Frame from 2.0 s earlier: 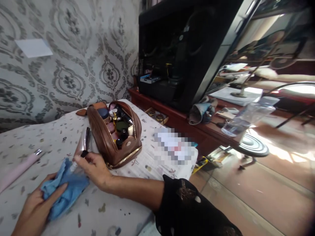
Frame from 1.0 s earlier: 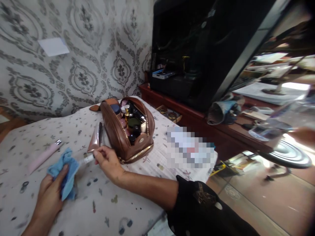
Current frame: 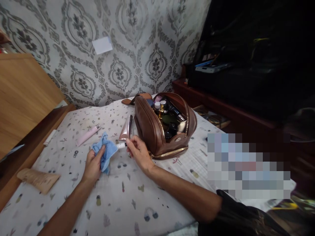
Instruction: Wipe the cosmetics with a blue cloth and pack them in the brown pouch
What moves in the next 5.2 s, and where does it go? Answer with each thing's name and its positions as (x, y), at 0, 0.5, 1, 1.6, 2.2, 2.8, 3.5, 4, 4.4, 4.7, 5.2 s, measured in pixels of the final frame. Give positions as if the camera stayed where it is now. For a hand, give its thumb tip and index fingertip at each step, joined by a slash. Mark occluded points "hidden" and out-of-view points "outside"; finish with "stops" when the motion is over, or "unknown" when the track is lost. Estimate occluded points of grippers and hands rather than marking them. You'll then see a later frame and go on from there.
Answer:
blue cloth: (105, 151) (115, 149) (115, 157) (112, 156) (117, 156) stops
white tube with dark cap: (121, 146) (122, 145) (118, 153) (130, 142) (166, 97) (164, 99) (171, 107) (172, 109) (175, 104) stops
left hand: (106, 144)/(105, 149) (116, 154)/(116, 142) (117, 157)/(114, 155) (114, 156)/(114, 152) (116, 157)/(117, 154) stops
right hand: (125, 138)/(129, 146) (124, 139)/(129, 145) (117, 151)/(123, 152) (146, 140)/(142, 137) (176, 99)/(176, 99) (173, 101)/(172, 101) (179, 113)/(180, 114) (185, 116)/(185, 119) (184, 110)/(183, 114) (179, 113)/(181, 115) (180, 112)/(180, 113)

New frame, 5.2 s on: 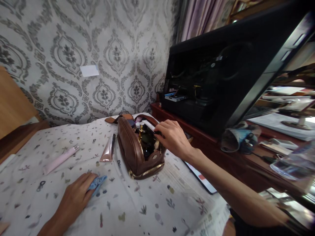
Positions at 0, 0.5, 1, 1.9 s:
blue cloth: (97, 183) (98, 183) (95, 182) (93, 175)
left hand: (94, 183)/(98, 179) (93, 183)/(98, 180) (95, 184)/(96, 178) (94, 174)/(96, 173)
right hand: (155, 132)/(155, 133) (156, 132)/(155, 136) (106, 201)/(112, 200) (103, 200)/(101, 203)

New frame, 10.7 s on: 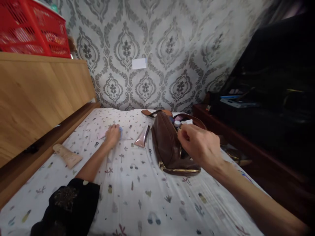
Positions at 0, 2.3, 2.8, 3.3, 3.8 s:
blue cloth: (119, 130) hidden (120, 162) (121, 160) (120, 159)
shiny rose-gold tube: (142, 136) hidden (127, 162) (128, 162) (130, 160)
right hand: (180, 131)/(183, 138) (133, 169)/(136, 161) (134, 168)/(136, 163) (137, 167)/(135, 161) (136, 165)/(136, 159)

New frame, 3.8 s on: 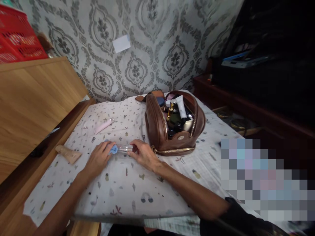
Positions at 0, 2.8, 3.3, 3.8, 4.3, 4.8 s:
blue cloth: (114, 149) hidden (146, 118) (150, 121) (163, 156) (152, 173)
shiny rose-gold tube: (125, 149) hidden hidden hidden (179, 165) (171, 179)

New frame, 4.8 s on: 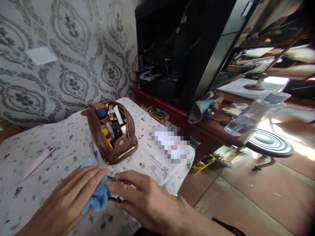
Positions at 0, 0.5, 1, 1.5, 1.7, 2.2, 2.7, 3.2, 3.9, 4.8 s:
blue cloth: (96, 191) (96, 180) (102, 153) (101, 156) (101, 156) (101, 156) (99, 156) (99, 157) (101, 155) (57, 171)
shiny rose-gold tube: (111, 187) (115, 178) (121, 133) (108, 126) (105, 127) (106, 127) (108, 126) (102, 127) hidden (107, 131)
left hand: (85, 193)/(107, 173) (89, 180)/(107, 161) (89, 155)/(107, 138) (89, 156)/(104, 138) (88, 157)/(104, 138) (89, 157)/(104, 138) (88, 156)/(104, 139) (88, 158)/(103, 138) (90, 157)/(104, 138) (45, 174)/(53, 158)
right hand: (116, 206)/(104, 186) (123, 194)/(120, 169) (135, 151)/(136, 139) (113, 135)/(111, 131) (107, 131)/(106, 129) (107, 133)/(103, 134) (120, 109)/(114, 108) (107, 131)/(106, 135) (107, 133)/(104, 135) (82, 184)/(80, 189)

